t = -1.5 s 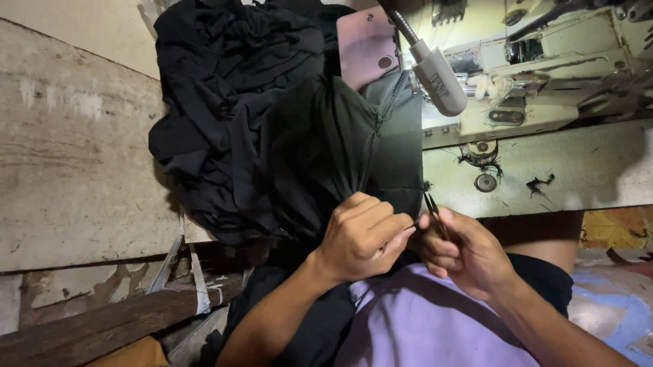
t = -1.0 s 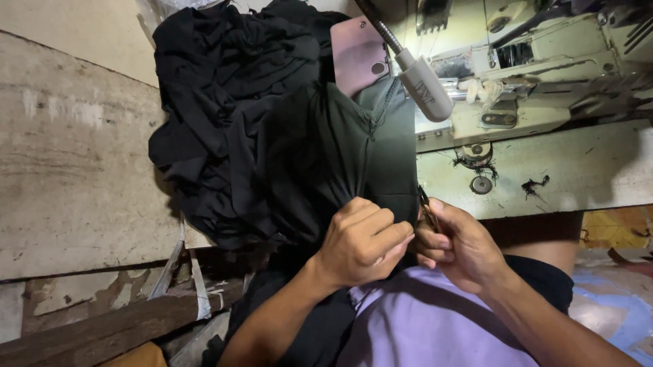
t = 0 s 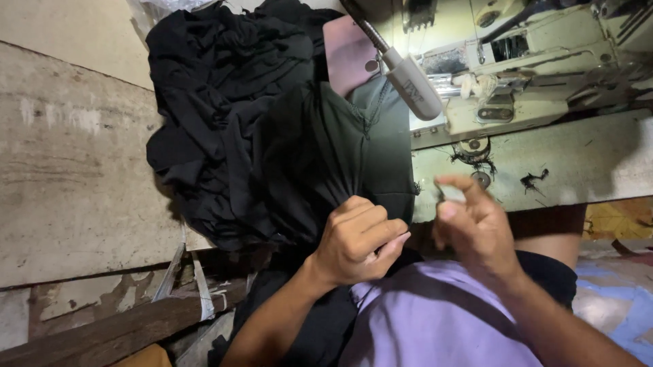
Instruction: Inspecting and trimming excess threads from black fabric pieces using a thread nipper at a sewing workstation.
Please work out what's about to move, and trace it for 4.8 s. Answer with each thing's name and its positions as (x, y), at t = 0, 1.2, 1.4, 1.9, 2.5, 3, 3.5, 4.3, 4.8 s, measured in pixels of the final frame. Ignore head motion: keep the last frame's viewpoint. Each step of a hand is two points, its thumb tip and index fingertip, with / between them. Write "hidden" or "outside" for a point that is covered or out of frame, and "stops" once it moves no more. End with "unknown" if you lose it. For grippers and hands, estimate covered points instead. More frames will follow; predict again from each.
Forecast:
orange-handled thread nipper: (441, 197) (438, 219) (428, 214) (464, 164) (488, 177) stops
black fabric garment: (335, 163) (329, 163) (329, 164) (330, 163) (326, 165) (337, 166) (353, 178) (352, 171) (344, 171)
left hand: (405, 229)/(406, 232) (393, 211)/(406, 206) (390, 230)/(401, 223) (392, 242)/(396, 233) (403, 250)/(420, 242) (398, 240)/(422, 238) (372, 149)/(388, 138) (379, 147)/(406, 124) (354, 126)/(349, 126)
right hand: (442, 204)/(431, 185) (417, 223)/(412, 209) (422, 223)/(419, 205) (458, 178)/(468, 159) (423, 168)/(411, 172) (432, 176)/(420, 168) (428, 170)/(414, 159) (431, 195)/(417, 192) (409, 146)/(400, 156)

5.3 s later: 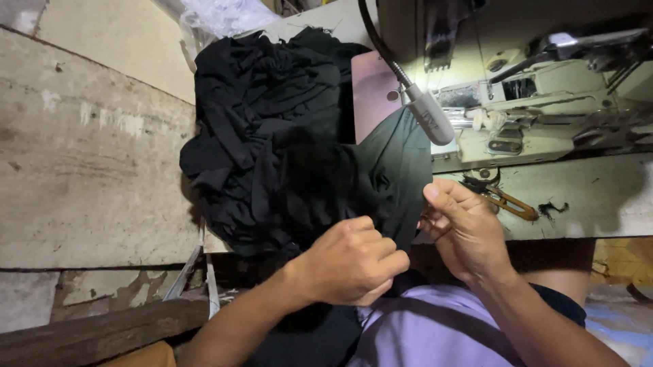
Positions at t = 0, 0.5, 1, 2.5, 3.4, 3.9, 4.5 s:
black fabric garment: (357, 183) (358, 179) (364, 183) (364, 176) (348, 176) (355, 192) (371, 195)
left hand: (388, 270)/(384, 266) (398, 213)/(420, 192) (387, 175)/(404, 147) (380, 202)/(373, 192) (388, 277)/(381, 270) (402, 291)/(390, 284) (389, 201)/(402, 187)
right hand: (429, 187)/(434, 205) (440, 177)/(429, 162) (437, 185)/(426, 192) (429, 179)/(415, 173) (385, 206)/(385, 201) (430, 192)/(436, 207) (439, 186)/(429, 168)

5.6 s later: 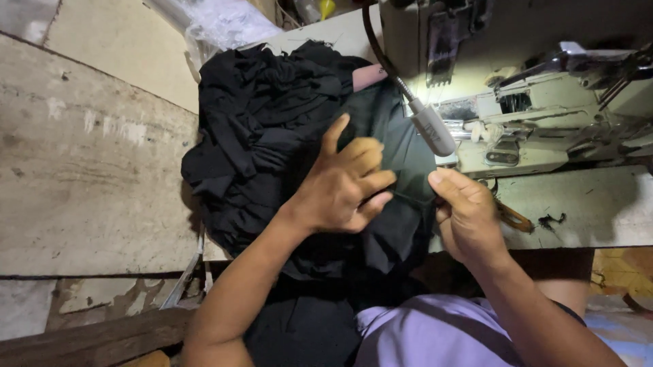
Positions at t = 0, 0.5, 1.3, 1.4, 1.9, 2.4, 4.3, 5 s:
orange-handled thread nipper: (511, 216) (511, 216) (511, 216) (511, 216) (511, 216) (511, 216) (511, 216) (475, 209)
black fabric garment: (377, 199) (359, 186) (380, 216) (379, 215) (374, 209) (373, 210) (369, 199) (358, 214)
left hand: (389, 191)/(387, 181) (367, 221)/(366, 222) (390, 185)/(391, 190) (396, 180)/(395, 178) (380, 196)/(405, 176) (382, 177)/(407, 168) (408, 112)/(403, 107) (362, 151)/(358, 146)
right hand: (432, 178)/(423, 174) (423, 208)/(407, 193) (443, 259)/(448, 254) (443, 238)/(444, 237) (437, 217)/(440, 214) (438, 190)/(438, 185) outside (496, 210)/(502, 208)

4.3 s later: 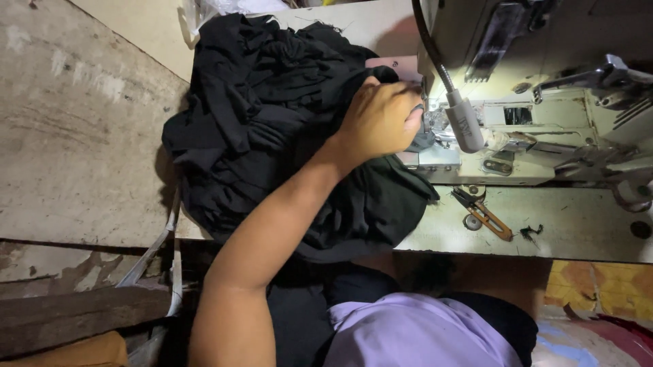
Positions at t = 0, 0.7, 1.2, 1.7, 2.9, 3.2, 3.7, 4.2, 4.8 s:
orange-handled thread nipper: (484, 214) (476, 215) (527, 212) (426, 158) (486, 162) (470, 168) (447, 178) (452, 162) (456, 180)
black fabric garment: (367, 194) (363, 207) (360, 206) (360, 218) (373, 211) (374, 208) stops
left hand: (420, 112)/(415, 106) (376, 143)/(374, 137) (373, 156)/(377, 157) (369, 164)/(384, 168) (416, 154)/(407, 155) (423, 157)/(408, 149) (425, 159)/(414, 151) (421, 156)/(413, 151) (421, 146)/(420, 134)
right hand: (629, 220)/outside (485, 218)/(491, 218) (533, 219)/(531, 212) (427, 163)/(431, 152) (445, 152)/(449, 166) (434, 165)/(437, 160) (442, 184)/(433, 194) (446, 172)/(435, 175) (427, 181)/(431, 170)

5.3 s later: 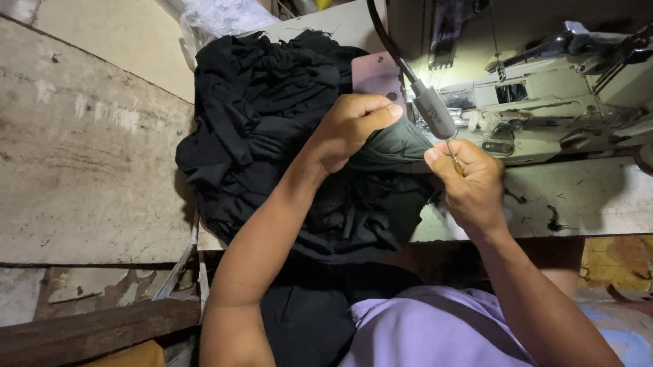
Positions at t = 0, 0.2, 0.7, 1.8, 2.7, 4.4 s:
orange-handled thread nipper: (454, 160) (455, 161) (480, 194) (485, 203) stops
black fabric garment: (367, 192) (367, 192) (313, 167) (208, 150) (215, 188) (313, 160)
left hand: (391, 112)/(396, 124) (391, 112)/(395, 126) (251, 42)/(263, 47) (51, 111)/(75, 82) (154, 124)/(150, 115) (273, 26)/(266, 37)
right hand: (429, 151)/(427, 154) (430, 152)/(428, 155) (461, 194)/(472, 188) (322, 234)/(347, 198) (350, 189)/(343, 176) (393, 170)/(389, 176)

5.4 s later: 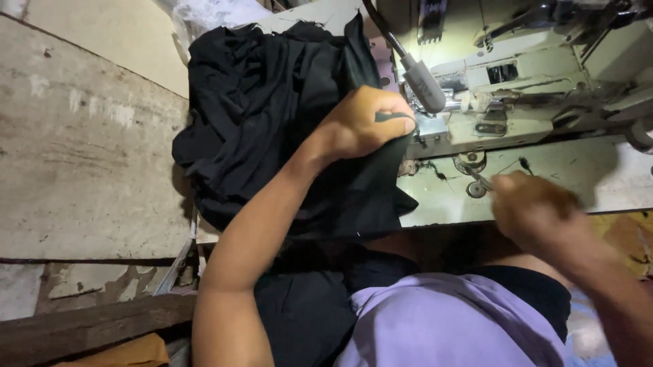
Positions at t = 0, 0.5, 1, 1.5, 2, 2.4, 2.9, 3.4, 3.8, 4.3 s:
orange-handled thread nipper: (484, 181) (415, 148) (408, 126) (412, 125) (414, 129) (415, 132) (418, 136) (411, 123) (474, 167) (499, 187)
black fabric garment: (342, 168) (353, 176) (348, 174) (350, 174) (350, 174) (349, 177) (349, 177) (349, 179) (345, 179) (357, 187)
left hand: (409, 125)/(411, 131) (403, 115)/(408, 115) (395, 119)/(404, 120) (400, 116)/(406, 120) (398, 115)/(404, 120) (407, 121)/(414, 115) (396, 113)/(404, 112) (399, 118)/(405, 119) (393, 116)/(400, 121) (398, 121)/(398, 105)
right hand: (503, 178)/(510, 212) (422, 157)/(405, 159) (413, 138)/(397, 141) (415, 135)/(400, 141) (424, 133)/(408, 137) (408, 131)/(407, 131) (408, 137)/(403, 137) (414, 128)/(403, 137) (467, 170)/(476, 159) (399, 151)/(397, 152)

